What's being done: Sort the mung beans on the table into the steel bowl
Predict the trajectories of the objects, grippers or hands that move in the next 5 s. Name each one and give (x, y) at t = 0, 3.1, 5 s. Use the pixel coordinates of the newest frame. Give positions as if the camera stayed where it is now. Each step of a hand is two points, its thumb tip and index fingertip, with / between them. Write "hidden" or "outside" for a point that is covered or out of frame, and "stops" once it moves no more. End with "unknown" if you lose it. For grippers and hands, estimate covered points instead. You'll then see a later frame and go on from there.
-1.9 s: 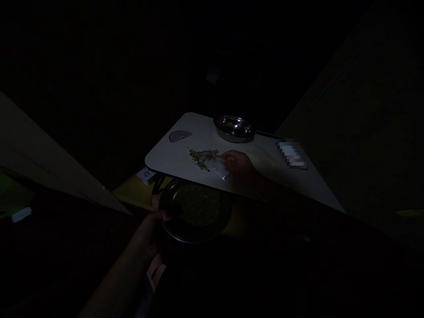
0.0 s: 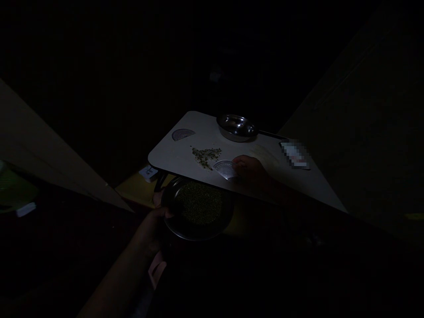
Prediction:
clear plastic protractor: (225, 170) (228, 166) (216, 172)
right hand: (230, 164)/(232, 167) (238, 163)/(235, 163) (223, 169)/(222, 169)

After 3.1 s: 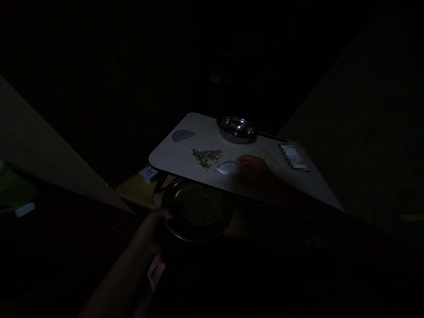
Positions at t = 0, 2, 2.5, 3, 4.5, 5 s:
clear plastic protractor: (228, 168) (216, 174) (226, 168) (227, 169) stops
right hand: (238, 164)/(235, 164) (223, 170)/(222, 171) (234, 167)/(232, 168) (236, 168)/(235, 169) (233, 166)/(233, 168) (235, 165)/(235, 167)

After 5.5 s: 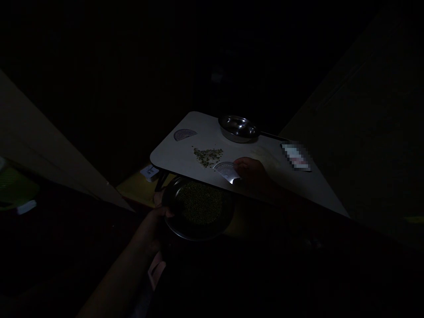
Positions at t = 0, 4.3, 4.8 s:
left hand: (173, 214)/(173, 196) (178, 216)/(176, 205) unknown

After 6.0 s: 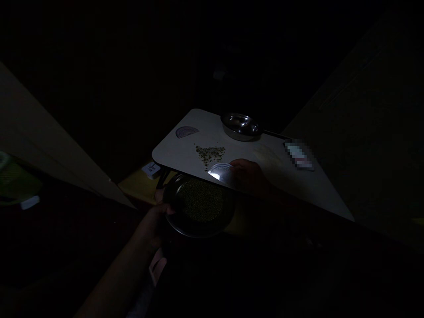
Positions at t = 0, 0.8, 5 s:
clear plastic protractor: (221, 172) (219, 168) (262, 154)
right hand: (228, 169)/(226, 170) (227, 163)/(226, 165) (273, 154)/(269, 156)

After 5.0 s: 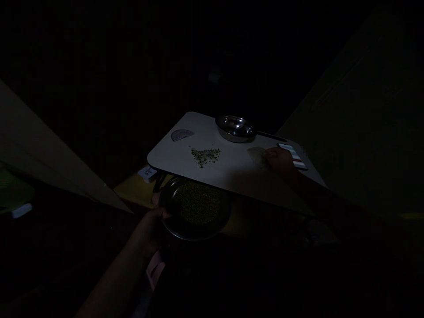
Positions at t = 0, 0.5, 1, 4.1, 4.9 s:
clear plastic protractor: (257, 155) (231, 159) (221, 157) (225, 167) (223, 175)
right hand: (267, 155)/(264, 157) (239, 156)/(237, 157) (227, 156)/(226, 154) (234, 163)/(232, 165) (234, 171)/(229, 172)

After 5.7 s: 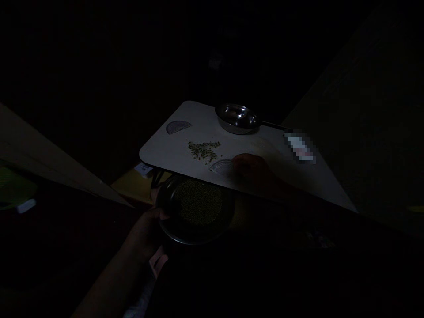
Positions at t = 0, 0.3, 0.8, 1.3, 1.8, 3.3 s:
clear plastic protractor: (221, 167) (219, 165) (222, 169) (221, 170) (218, 176) (222, 169)

